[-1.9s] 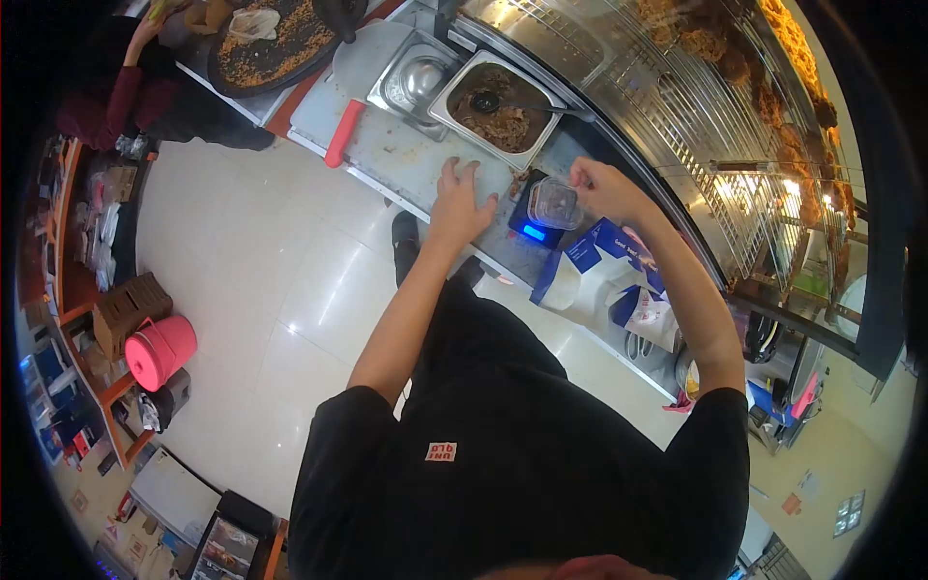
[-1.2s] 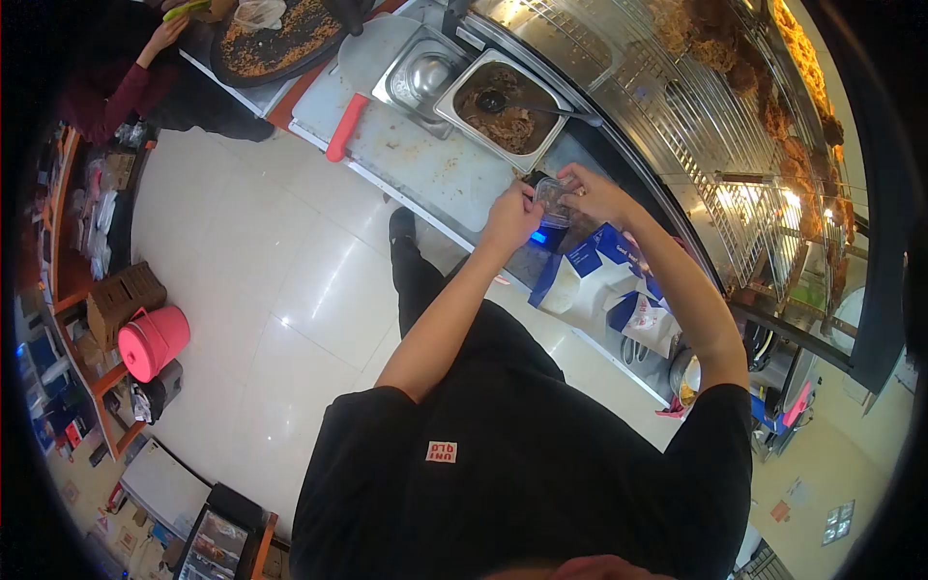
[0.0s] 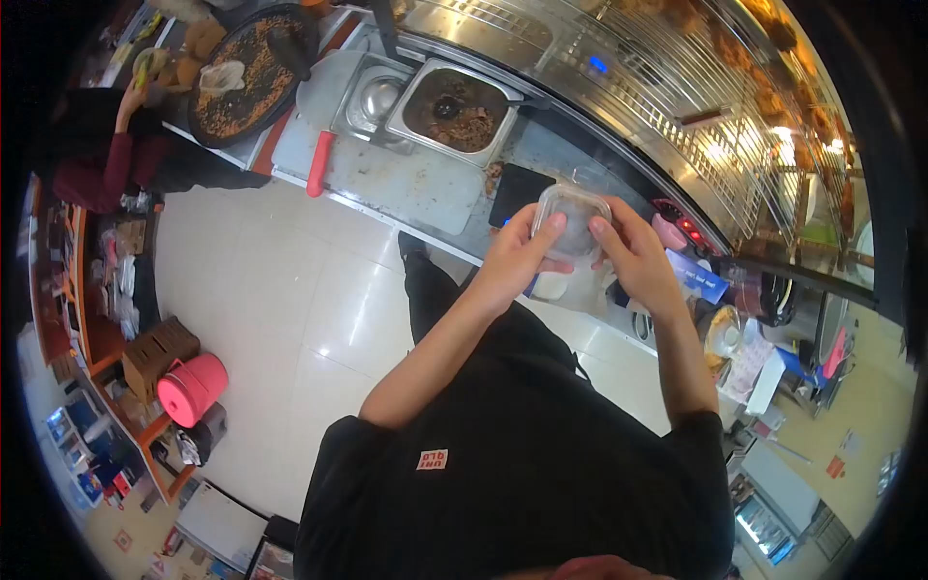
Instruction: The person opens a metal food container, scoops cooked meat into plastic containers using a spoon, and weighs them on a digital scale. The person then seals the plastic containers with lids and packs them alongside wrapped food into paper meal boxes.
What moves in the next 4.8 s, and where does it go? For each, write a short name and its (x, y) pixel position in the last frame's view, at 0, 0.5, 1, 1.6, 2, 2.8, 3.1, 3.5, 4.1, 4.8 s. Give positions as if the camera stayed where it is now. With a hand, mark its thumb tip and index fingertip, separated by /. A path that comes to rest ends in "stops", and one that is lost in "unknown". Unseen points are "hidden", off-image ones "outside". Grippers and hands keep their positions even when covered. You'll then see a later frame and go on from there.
clear plastic container: (571, 226) (586, 310) (588, 299) (596, 278) (577, 250) (535, 194) stops
clear plastic lid: (571, 220) (583, 306) (584, 296) (591, 284) stops
left hand: (557, 210)/(569, 210) (593, 288)/(586, 290) (593, 283)/(579, 266) (503, 244)/(505, 219) (534, 254)/(542, 230) (490, 271)/(494, 254) (457, 257)/(460, 240) (416, 230)/(419, 221) (443, 221)/(451, 213) (522, 274)/(536, 233)
right hand: (592, 224)/(584, 203) (619, 297)/(599, 292) (584, 321)/(615, 273) (589, 303)/(603, 260) (624, 242)/(630, 223) (538, 167)/(541, 166) (538, 149)/(535, 137) (503, 106)/(495, 86) (494, 111)/(488, 96) (511, 113)/(504, 98)

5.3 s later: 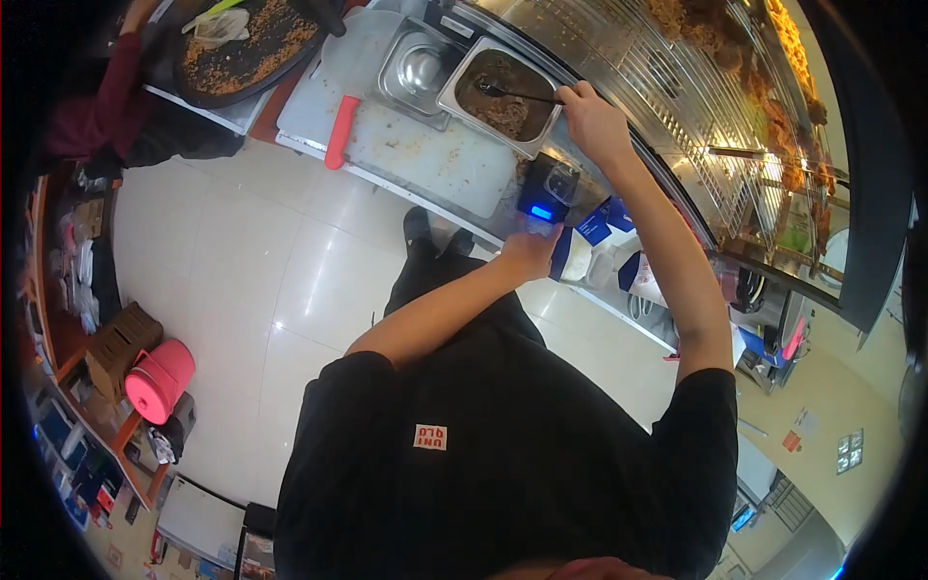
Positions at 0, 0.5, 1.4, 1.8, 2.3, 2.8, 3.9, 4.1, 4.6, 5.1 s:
black long-handled spoon: (529, 97) (536, 100) (534, 131) (522, 140) (525, 139) (547, 132) (518, 148) (511, 146) (511, 144) (556, 181)
left hand: (546, 259)/(559, 223) (547, 254)/(559, 220) (509, 146)/(508, 159) (505, 141)/(506, 155) (510, 147)/(512, 161) (507, 148)/(511, 158) (435, 213)/(443, 237) (409, 231)/(409, 248) (388, 236)/(383, 249) (366, 244)/(360, 259)
right hand: (572, 110)/(563, 98) (575, 114)/(566, 106) (552, 133)/(543, 123) (537, 145)/(526, 130) (543, 151)/(530, 140) (569, 164)/(559, 148) (532, 177)/(529, 161) (521, 177)/(521, 162) (519, 175)/(522, 159) (555, 229)/(561, 211)

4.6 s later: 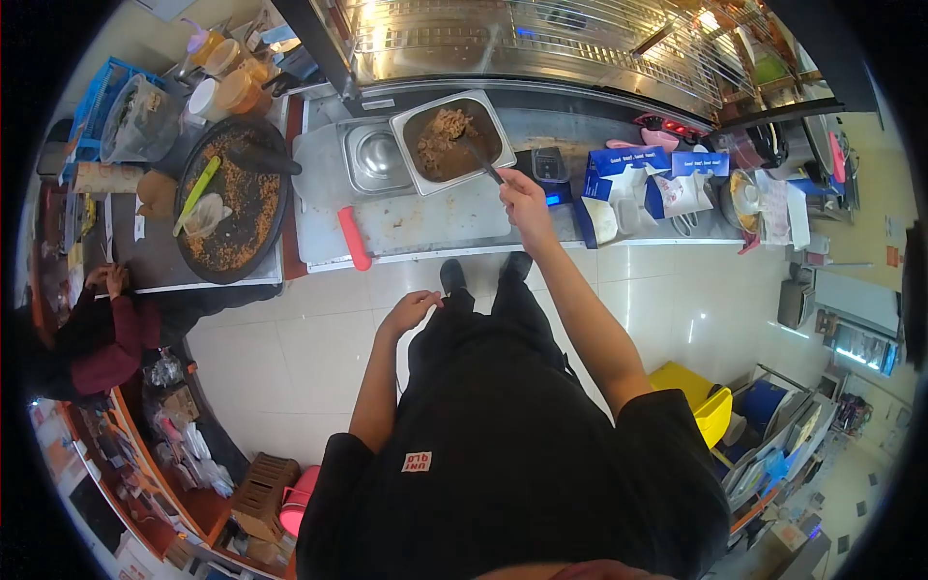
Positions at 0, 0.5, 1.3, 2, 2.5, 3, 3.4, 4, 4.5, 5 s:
black long-handled spoon: (486, 164) (538, 170) (570, 195) (567, 196) (570, 196) (570, 140) (496, 132) (476, 141) (471, 143) (468, 150)
left hand: (439, 294)/(442, 306) (427, 309)/(431, 323) (417, 317)/(424, 330) (417, 314)/(424, 326) (414, 317)/(421, 329) (412, 320)/(421, 333) (405, 333)/(415, 344) (404, 330)/(416, 338) (403, 337)/(414, 345) (403, 337)/(415, 345)
right hand: (502, 189)/(496, 174) (555, 213)/(552, 195) (582, 234)/(585, 214) (588, 246)/(584, 210) (595, 240)/(587, 210) (608, 196)/(597, 165) (545, 156)/(525, 138) (510, 166)/(492, 141) (507, 156)/(490, 141) (509, 162)/(491, 151)

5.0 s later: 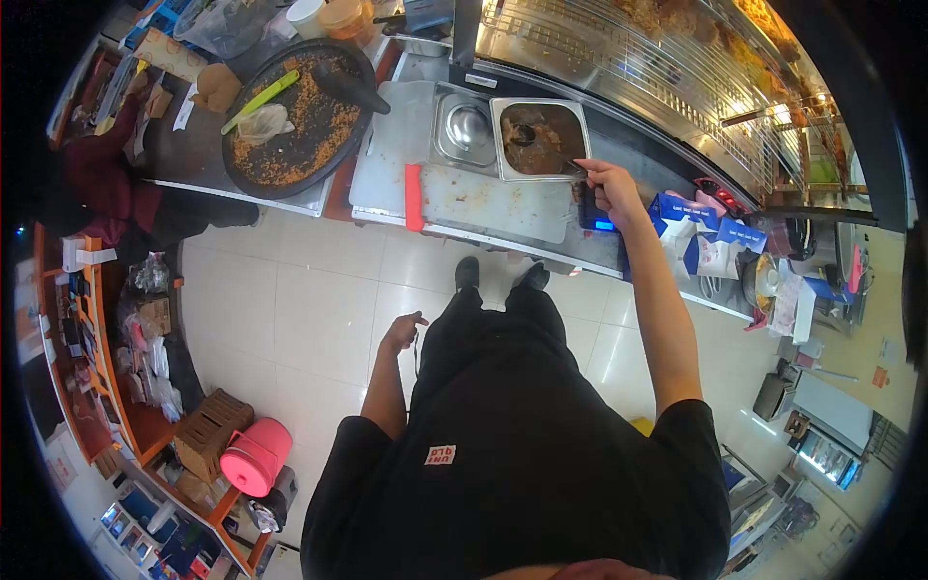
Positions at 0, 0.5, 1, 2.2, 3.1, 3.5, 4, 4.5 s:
black long-handled spoon: (557, 152) (545, 149) (563, 156) (645, 219) (615, 173) (555, 149) (558, 150) (565, 153)
left hand: (419, 313)/(427, 325) (419, 312)/(426, 324) (417, 316)/(425, 328) (427, 296)/(431, 309) (421, 305)/(426, 318) (418, 314)/(425, 326) (415, 322)/(424, 333) (414, 314)/(423, 326)
right hand: (591, 177)/(577, 161) (577, 170)/(563, 154) (593, 181)/(581, 163) (661, 269)/(658, 240) (643, 219)/(641, 194) (573, 172)/(565, 153) (586, 175)/(571, 157) (599, 187)/(585, 168)

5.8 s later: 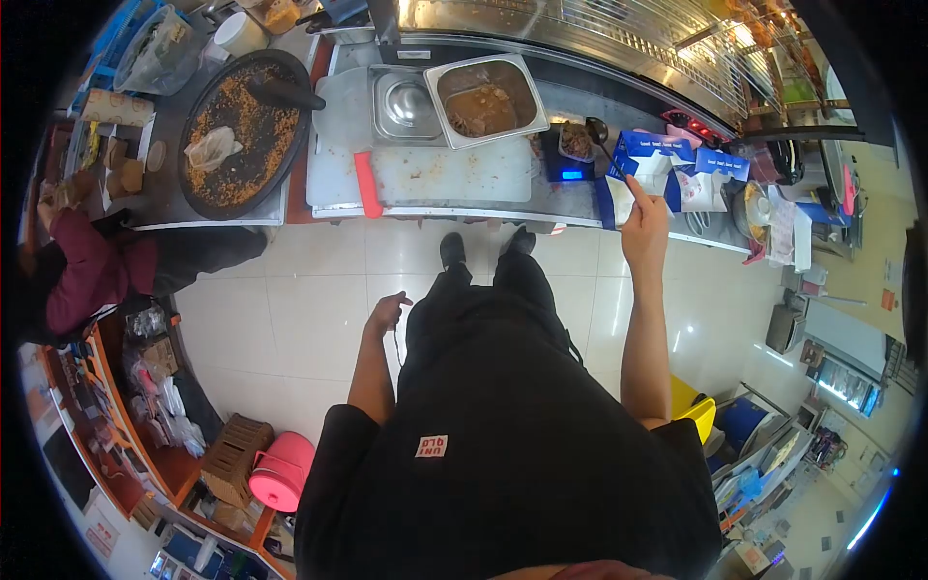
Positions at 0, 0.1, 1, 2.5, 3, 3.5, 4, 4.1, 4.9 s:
left hand: (403, 292)/(411, 305) (402, 295)/(410, 307) (403, 292)/(412, 304) (553, 171)/(551, 173) (555, 149)/(553, 151) (560, 148)/(558, 153) stops

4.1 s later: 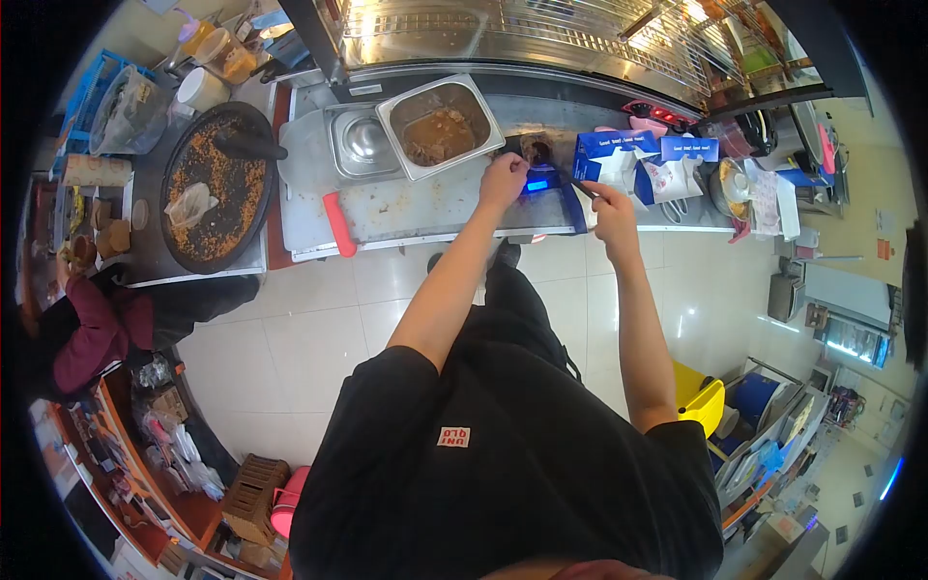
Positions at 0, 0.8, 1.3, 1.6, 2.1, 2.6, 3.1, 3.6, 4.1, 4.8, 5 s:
clear plastic container: (536, 149) (535, 150) (489, 136) (434, 135) (430, 137) (435, 145) (431, 139) (510, 142) (549, 142) (539, 145) (539, 145)
black long-handled spoon: (566, 175) (565, 181) (538, 151) (486, 139) (478, 145) (483, 133) (475, 153) (569, 118) (634, 141) (616, 140) (598, 133)
left hand: (525, 163)/(520, 167) (526, 161)/(523, 166) (472, 151)/(470, 160) (420, 144)/(422, 153) (422, 154)/(425, 160) (427, 160)/(430, 166) (421, 151)/(423, 158) (494, 152)/(493, 160) (536, 157)/(533, 165) (456, 246)/(456, 265) (434, 258)/(437, 279)
right hand: (599, 200)/(588, 183) (598, 211)/(588, 192) (604, 193)/(583, 168) (558, 165)/(530, 143) (540, 169)/(516, 148) (542, 161)/(519, 142) (541, 175)/(515, 156) (621, 181)/(610, 154) (668, 210)/(663, 183) (652, 197)/(644, 173) (638, 189)/(628, 165)

